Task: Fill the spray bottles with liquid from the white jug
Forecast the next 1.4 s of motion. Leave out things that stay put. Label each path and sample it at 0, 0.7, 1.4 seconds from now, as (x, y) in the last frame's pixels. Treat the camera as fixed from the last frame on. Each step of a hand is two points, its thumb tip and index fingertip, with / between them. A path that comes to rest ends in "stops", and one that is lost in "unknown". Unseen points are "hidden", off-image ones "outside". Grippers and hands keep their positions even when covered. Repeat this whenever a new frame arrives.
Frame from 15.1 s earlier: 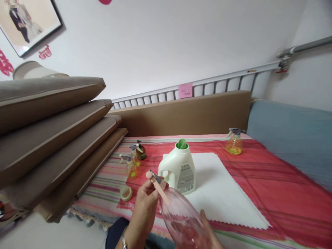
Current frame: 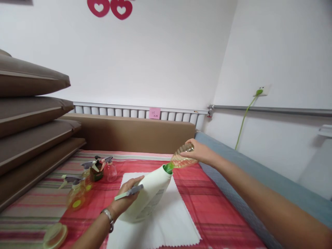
yellow ribbed spray bottle: (183, 157) (157, 151) (167, 156)
pale green and grey spray head: (131, 191) (115, 200) (107, 193)
white jug with green spout: (148, 194) (136, 197) (131, 196)
left hand: (138, 189)/(144, 177) (124, 196)/(127, 181) (119, 192)/(119, 179)
right hand: (181, 153)/(185, 145) (155, 150)/(157, 139) (169, 148)/(169, 147)

